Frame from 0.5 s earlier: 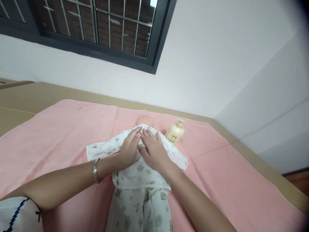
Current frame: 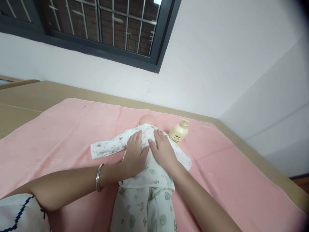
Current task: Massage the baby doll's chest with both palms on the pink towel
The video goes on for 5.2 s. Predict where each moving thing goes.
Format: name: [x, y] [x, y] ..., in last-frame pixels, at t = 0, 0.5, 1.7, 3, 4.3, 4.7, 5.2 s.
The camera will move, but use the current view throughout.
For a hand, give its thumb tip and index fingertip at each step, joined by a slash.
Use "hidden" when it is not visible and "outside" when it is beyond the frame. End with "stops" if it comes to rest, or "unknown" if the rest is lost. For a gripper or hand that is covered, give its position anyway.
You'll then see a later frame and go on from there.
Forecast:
left hand: [145, 144]/[143, 130] [146, 140]/[145, 131] [146, 142]/[147, 132] [145, 136]/[146, 130] [145, 139]/[147, 131] [151, 150]/[153, 139] [147, 147]/[151, 137]
right hand: [150, 139]/[154, 130] [149, 142]/[151, 133] [151, 138]/[152, 129] [149, 145]/[147, 137] [148, 147]/[150, 137] [155, 137]/[153, 130] [153, 136]/[152, 130]

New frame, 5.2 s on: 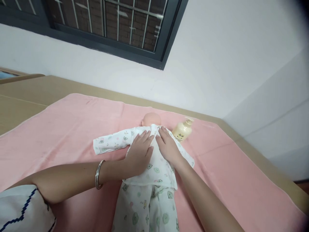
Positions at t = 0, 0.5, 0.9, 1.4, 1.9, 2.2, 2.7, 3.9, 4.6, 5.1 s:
left hand: [151, 145]/[154, 136] [148, 135]/[150, 128] [150, 141]/[150, 130] [152, 142]/[152, 132] [151, 140]/[154, 132] [148, 134]/[150, 127] [149, 137]/[151, 129] [148, 133]/[149, 127] [150, 140]/[153, 131] [148, 140]/[149, 128]
right hand: [157, 134]/[155, 129] [153, 138]/[152, 129] [154, 136]/[156, 128] [156, 135]/[155, 129] [155, 136]/[152, 131] [151, 144]/[150, 134] [153, 137]/[153, 129] [153, 145]/[150, 137] [155, 136]/[150, 135] [154, 139]/[153, 128]

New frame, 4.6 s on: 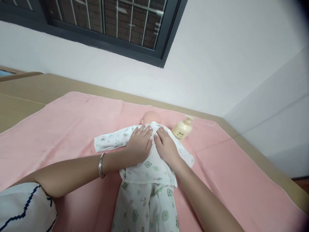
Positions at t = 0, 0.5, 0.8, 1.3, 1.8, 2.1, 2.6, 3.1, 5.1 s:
left hand: [150, 138]/[153, 129] [148, 138]/[149, 126] [148, 138]/[148, 127] [149, 129]/[150, 122] [175, 105]/[181, 114] [173, 108]/[180, 119] [156, 120]/[169, 129] [148, 112]/[164, 120] [159, 143]/[177, 146]
right hand: [156, 134]/[150, 133] [154, 137]/[153, 127] [153, 137]/[152, 127] [179, 129]/[176, 115] [189, 127]/[187, 117] [186, 125]/[183, 122] [182, 126]/[187, 115] [166, 130]/[165, 113] [152, 146]/[163, 114]

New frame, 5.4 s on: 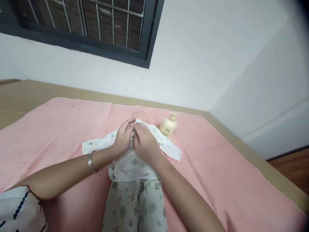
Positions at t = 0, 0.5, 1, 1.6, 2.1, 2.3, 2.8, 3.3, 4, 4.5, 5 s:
left hand: [134, 123]/[137, 119] [131, 125]/[134, 121] [134, 131]/[137, 125] [141, 135]/[140, 128] [141, 137]/[142, 129] [138, 131]/[139, 129] [138, 131]/[138, 126] [137, 131]/[137, 128] [141, 140]/[141, 129] [137, 132]/[137, 125] [139, 138]/[140, 129]
right hand: [137, 132]/[134, 122] [135, 136]/[135, 127] [142, 126]/[145, 128] [146, 127]/[146, 129] [146, 129]/[145, 130] [144, 131]/[144, 131] [143, 130]/[145, 124] [143, 133]/[142, 131] [146, 131]/[144, 130] [143, 131]/[143, 128] [143, 132]/[144, 125]

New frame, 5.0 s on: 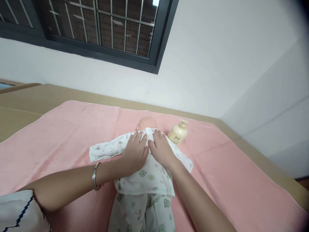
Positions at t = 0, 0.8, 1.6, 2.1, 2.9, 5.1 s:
left hand: [146, 145]/[148, 136] [145, 143]/[146, 134] [144, 140]/[146, 132] [141, 139]/[143, 130] [156, 151]/[158, 141] unknown
right hand: [151, 139]/[152, 132] [153, 141]/[151, 140] [155, 138]/[154, 140] [149, 139]/[150, 127] [169, 132]/[166, 120] [133, 169]/[135, 136]

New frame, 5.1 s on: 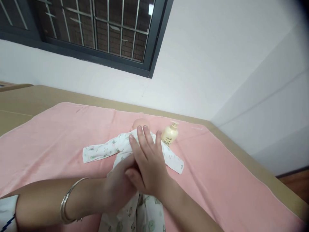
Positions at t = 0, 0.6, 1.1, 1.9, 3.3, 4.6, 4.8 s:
baby doll in white patterned pajamas: [131, 153] [138, 170] [135, 170] [136, 170] [139, 170] stops
right hand: [124, 165]/[127, 134] [141, 140]/[144, 132] [139, 144]/[144, 135] [142, 145]/[144, 137] [146, 139]/[146, 133] stops

